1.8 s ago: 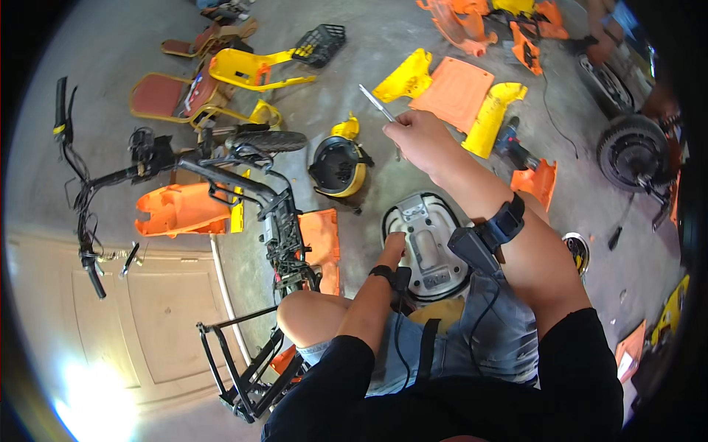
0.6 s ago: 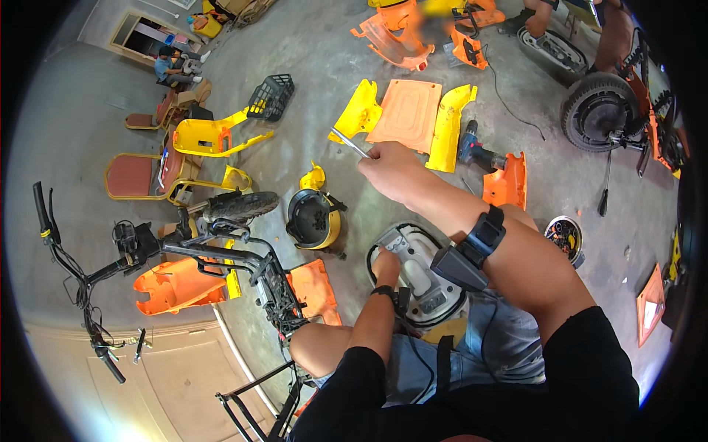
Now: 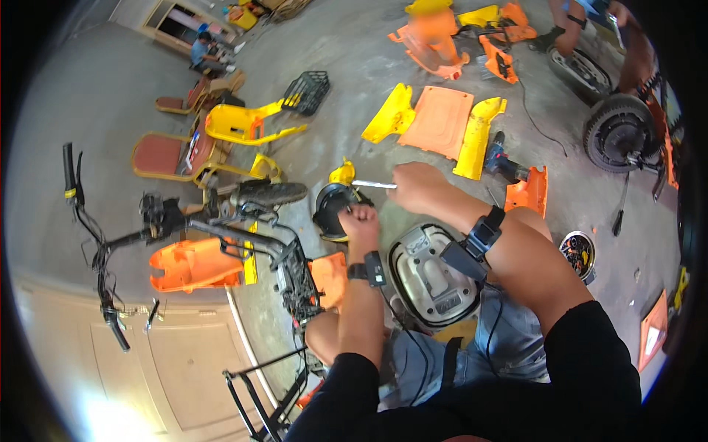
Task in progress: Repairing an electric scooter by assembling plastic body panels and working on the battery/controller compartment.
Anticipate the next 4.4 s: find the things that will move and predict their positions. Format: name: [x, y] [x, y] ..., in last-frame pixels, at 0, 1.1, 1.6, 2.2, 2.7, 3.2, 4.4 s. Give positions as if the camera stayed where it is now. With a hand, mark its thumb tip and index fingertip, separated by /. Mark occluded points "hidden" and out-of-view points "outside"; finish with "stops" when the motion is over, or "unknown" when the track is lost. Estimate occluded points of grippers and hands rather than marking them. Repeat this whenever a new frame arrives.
silver T-handle socket wrench: [392, 187] [406, 232] [408, 231] [409, 226] [405, 239] [407, 235] [416, 217]
left hand: [347, 205]/[352, 211] [319, 237]/[323, 236] [323, 236]/[329, 235] unknown
right hand: [391, 192]/[403, 188] [407, 228]/[414, 229] [410, 228]/[416, 229] [410, 223]/[413, 221] [401, 240]/[404, 234] [408, 232]/[408, 225] [403, 212]/[423, 186]

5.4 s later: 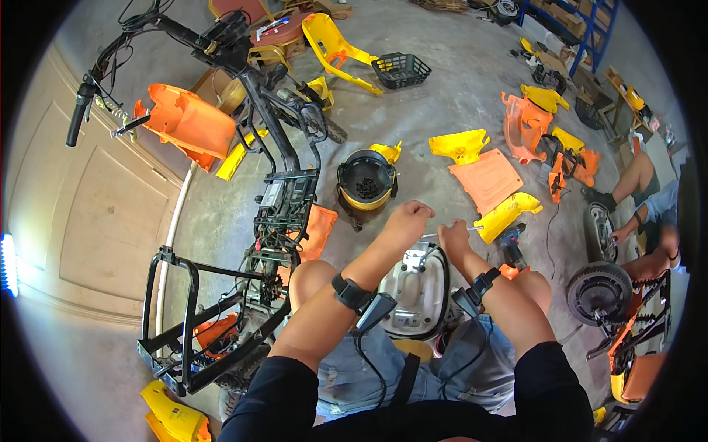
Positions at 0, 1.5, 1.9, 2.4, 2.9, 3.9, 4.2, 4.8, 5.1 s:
silver T-handle socket wrench: [439, 236] [445, 226] [440, 232] [442, 236] [417, 248] [432, 235] [430, 227] [438, 229] [436, 232]
left hand: [427, 211]/[431, 214] [424, 208]/[430, 212] [422, 208]/[427, 212] [425, 209]/[429, 213] [411, 207]/[417, 211] [416, 266]/[411, 262] [420, 256]/[418, 256] [406, 222]/[397, 225] [407, 223]/[397, 226]
right hand: [440, 226]/[454, 221] [451, 227]/[452, 224] [446, 221]/[444, 227] [446, 224]/[449, 229] [418, 247]/[413, 246] [444, 232]/[442, 220] [431, 236]/[442, 224] [445, 233]/[439, 229] [438, 237]/[439, 237]

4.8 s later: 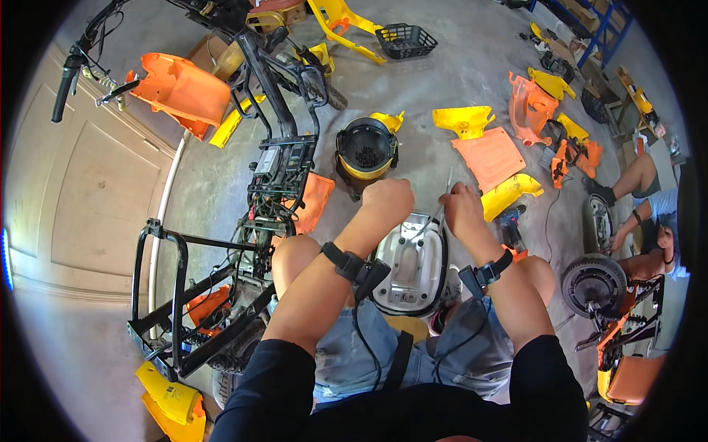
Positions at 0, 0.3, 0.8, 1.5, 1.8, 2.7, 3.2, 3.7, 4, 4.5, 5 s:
silver T-handle socket wrench: [441, 203] [439, 206] [437, 214] [435, 214] [436, 218] [436, 220] [432, 219] [435, 208] [434, 208] [435, 216] [436, 205]

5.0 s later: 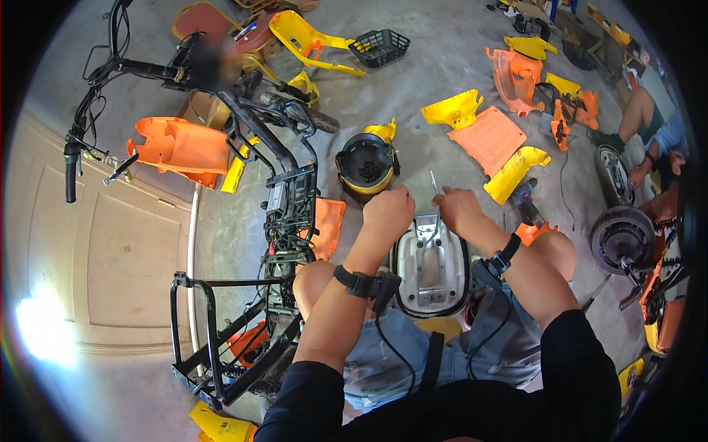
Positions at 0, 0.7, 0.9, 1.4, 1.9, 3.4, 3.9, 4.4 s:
silver T-handle socket wrench: [439, 203] [439, 211] [437, 205] [438, 209] [438, 218] [438, 216] stops

